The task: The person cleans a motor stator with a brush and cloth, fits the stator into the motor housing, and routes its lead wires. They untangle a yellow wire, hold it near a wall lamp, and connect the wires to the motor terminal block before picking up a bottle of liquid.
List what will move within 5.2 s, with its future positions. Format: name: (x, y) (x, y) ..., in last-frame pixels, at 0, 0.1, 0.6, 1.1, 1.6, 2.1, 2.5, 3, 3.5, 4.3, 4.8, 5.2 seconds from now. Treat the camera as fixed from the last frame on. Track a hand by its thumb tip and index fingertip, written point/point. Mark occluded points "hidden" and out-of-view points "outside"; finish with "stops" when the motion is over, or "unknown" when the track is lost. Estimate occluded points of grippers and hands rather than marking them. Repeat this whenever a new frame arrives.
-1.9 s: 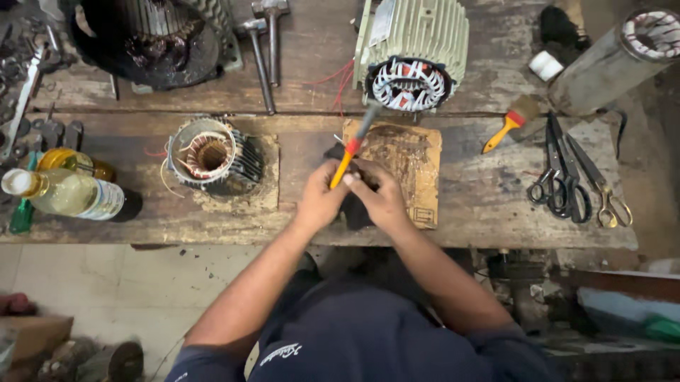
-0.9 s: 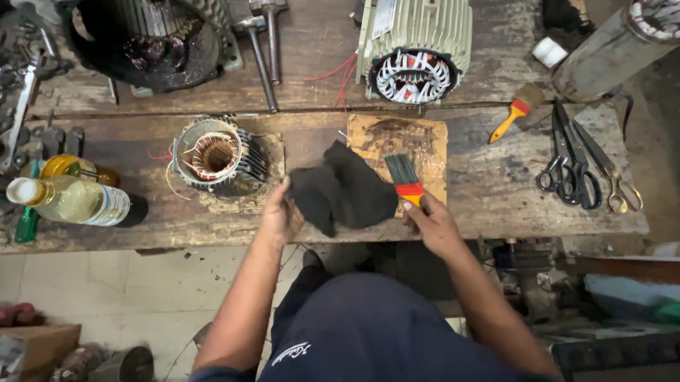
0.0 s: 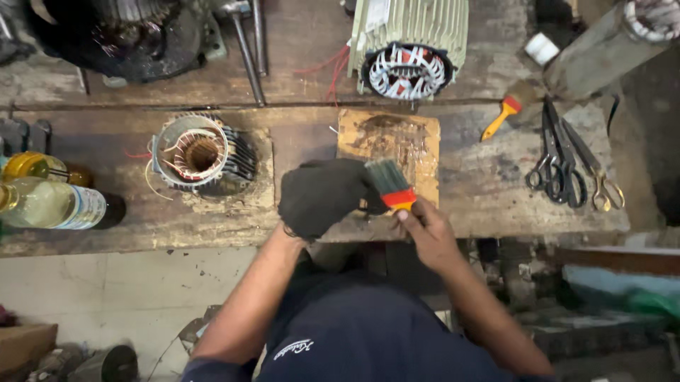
paintbrush with dark bristles and orange handle: (397, 197) (387, 197) (373, 168) (424, 155) (379, 155) (372, 162) (372, 141) (366, 166) (341, 147) (357, 165) (321, 159) (339, 166)
black cloth: (324, 195) (326, 194) (338, 175) (322, 143) (343, 168) (339, 142) (327, 152) (333, 149) (313, 152) (317, 143) (307, 161) (305, 135)
left hand: (358, 192)/(364, 185) (359, 198)/(368, 188) (347, 169)/(353, 155) (333, 129)/(340, 118) (360, 162)/(367, 150) (335, 131)/(339, 117) (339, 149)/(345, 132) (314, 146)/(301, 126) (331, 156)/(335, 146) (314, 148)/(319, 128) (319, 139)/(315, 123) (300, 112)/(309, 104)
right hand: (402, 212)/(396, 202) (393, 213)/(388, 209) (378, 193)/(376, 199) (421, 178)/(425, 167) (392, 157)/(378, 185) (383, 179)/(378, 194) (384, 166)/(384, 166) (366, 185)/(365, 162) (341, 172)/(337, 181) (344, 200)/(360, 184) (323, 181)/(314, 206) (328, 191)/(345, 180)

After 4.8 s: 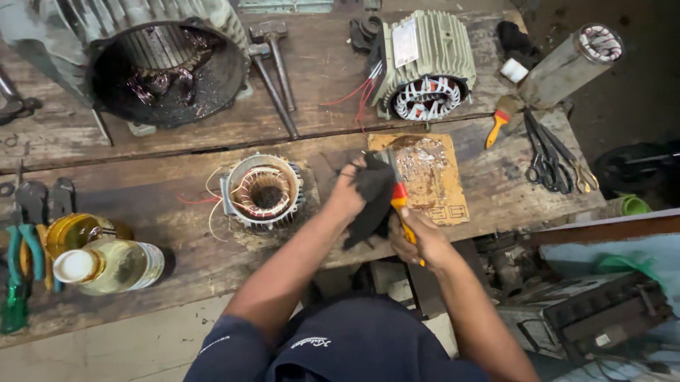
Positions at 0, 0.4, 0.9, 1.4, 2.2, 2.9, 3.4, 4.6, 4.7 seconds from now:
paintbrush with dark bristles and orange handle: (398, 192) (412, 196) (393, 195) (442, 201) (457, 185) (421, 175) (421, 151) (433, 148) (433, 147)
black cloth: (372, 196) (357, 174) (372, 200) (372, 174) (374, 159) (366, 161) (391, 162) (410, 182) (410, 183)
left hand: (381, 176)/(374, 162) (351, 155)/(357, 146) (373, 179)/(375, 164) (366, 185)/(369, 163) (364, 142)/(366, 139) (347, 137)/(343, 135) (391, 149)/(396, 139) (395, 153)/(400, 152) (397, 147)/(403, 147)
right hand: (405, 211)/(398, 235) (411, 219)/(416, 208) (389, 222)/(399, 215) (441, 226)/(439, 211) (467, 210)/(464, 191) (440, 194)/(439, 181) (443, 170)/(433, 160) (443, 176)/(440, 164) (446, 177)/(441, 163)

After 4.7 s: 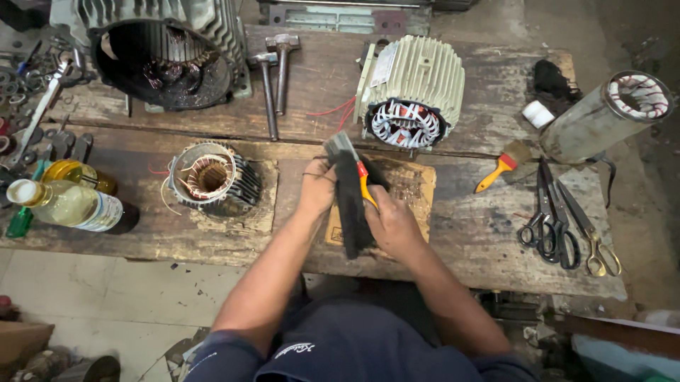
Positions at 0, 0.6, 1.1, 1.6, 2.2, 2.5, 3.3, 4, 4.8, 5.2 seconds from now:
paintbrush with dark bristles and orange handle: (360, 170) (368, 174) (336, 150) (323, 188) (346, 220) (354, 202) (385, 227) (471, 243) (583, 230) (424, 221)
black cloth: (352, 204) (318, 161) (308, 168) (298, 191) (303, 168) (317, 186) (354, 196) (396, 183) (536, 225) (536, 225)
stained cardboard sheet: (387, 202) (387, 202) (387, 202) (387, 202) (387, 202) (387, 202) (387, 202) (387, 202) (383, 210) (374, 220)
left hand: (346, 164)/(352, 165) (309, 158)/(317, 143) (291, 156)/(313, 148) (314, 190)/(327, 179) (319, 175)/(324, 165) (333, 203)/(340, 198) (362, 205)/(375, 194) (397, 204)/(411, 195) (373, 236)/(373, 193) (363, 254)/(359, 209)
right hand: (367, 203)/(368, 188) (378, 204)/(382, 186) (347, 179)/(350, 167) (332, 220)/(342, 206) (347, 259)/(366, 243) (357, 237)/(366, 227) (380, 264)/(395, 253) (467, 271)/(474, 256) (552, 247)/(575, 245) (418, 242)/(428, 237)

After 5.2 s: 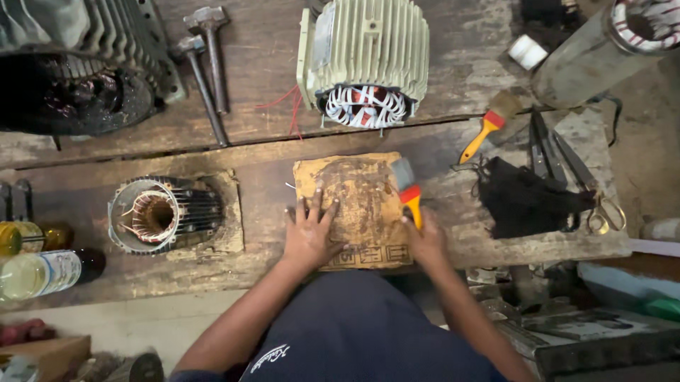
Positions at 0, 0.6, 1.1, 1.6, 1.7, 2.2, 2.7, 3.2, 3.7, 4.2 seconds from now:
paintbrush with dark bristles and orange handle: (409, 194) (440, 182) stops
pale green finned motor housing with stator: (365, 62) (365, 62) (365, 56) (370, 57) (372, 60) (362, 81) (362, 79) (363, 91) (346, 140) (356, 174)
left hand: (346, 248)/(333, 200) (328, 126)/(327, 125) (302, 6)/(309, 30) (324, 29)/(314, 41) (325, 37)/(316, 54) (306, 71)/(294, 73) (312, 30)/(296, 51) (302, 47)/(288, 53) (276, 131)/(265, 125) (289, 187)/(278, 165)
right hand: (406, 219)/(416, 210) (427, 103)/(452, 83) outside/(393, 6) outside/(392, 11) outside/(393, 15) (410, 34)/(394, 47) (408, 18)/(384, 34) (410, 51)/(406, 60) (389, 151)/(419, 104) (412, 201)/(429, 161)

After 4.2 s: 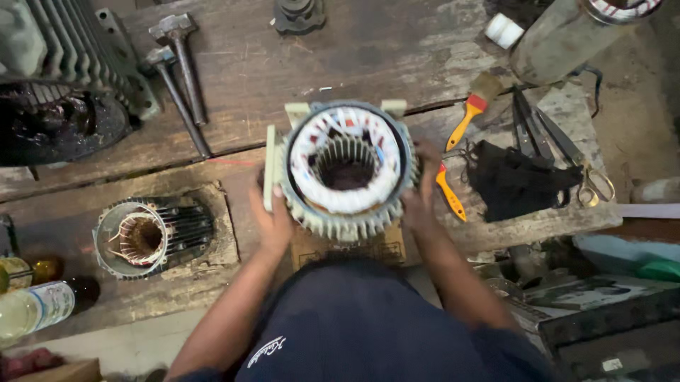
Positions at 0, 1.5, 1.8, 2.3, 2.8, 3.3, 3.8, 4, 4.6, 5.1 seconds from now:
pale green finned motor housing with stator: (343, 170) (351, 228) (354, 226) (351, 223) (353, 222) (339, 181) (334, 185) (334, 182) (318, 201) (354, 193)
stained cardboard sheet: (348, 246) (348, 246) (348, 246) (297, 197) (340, 259) stops
left hand: (278, 190)/(264, 169) (298, 232)/(275, 227) (333, 253)/(293, 237) (339, 255)/(297, 232) (319, 234)/(281, 219) (267, 151)/(244, 155) (263, 198)/(246, 179) (257, 199)/(246, 180) (239, 203)/(240, 196) (273, 192)/(266, 183)
right hand: (403, 192)/(416, 149) (409, 181)/(404, 170) (411, 197)/(390, 173) (296, 179)/(309, 186) (309, 146)/(317, 135) (323, 117)/(340, 122) (387, 118)/(382, 122) (382, 103)/(370, 108) (371, 134)/(376, 142) (411, 126)/(408, 135)

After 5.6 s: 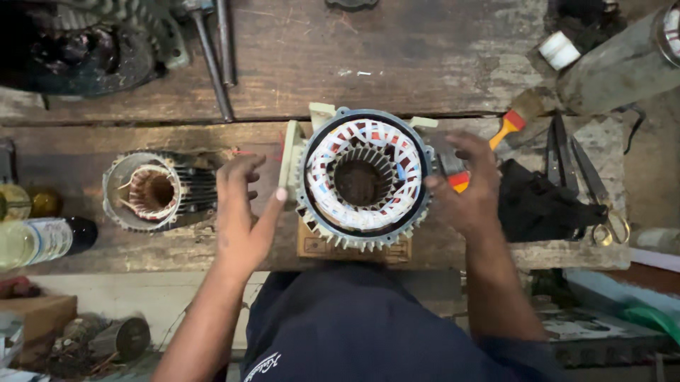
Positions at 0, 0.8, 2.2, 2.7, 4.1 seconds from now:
red motor lead wires: (220, 180) (220, 180) (198, 168) (247, 145) (149, 200)
left hand: (281, 195)/(259, 162) (235, 276)/(236, 244) (308, 155)/(311, 150) (292, 123)/(301, 112) (266, 163)/(269, 150)
right hand: (433, 175)/(459, 139) (345, 214)/(359, 187) (360, 202)/(385, 186) (350, 198)/(378, 183) (347, 196)/(374, 181)

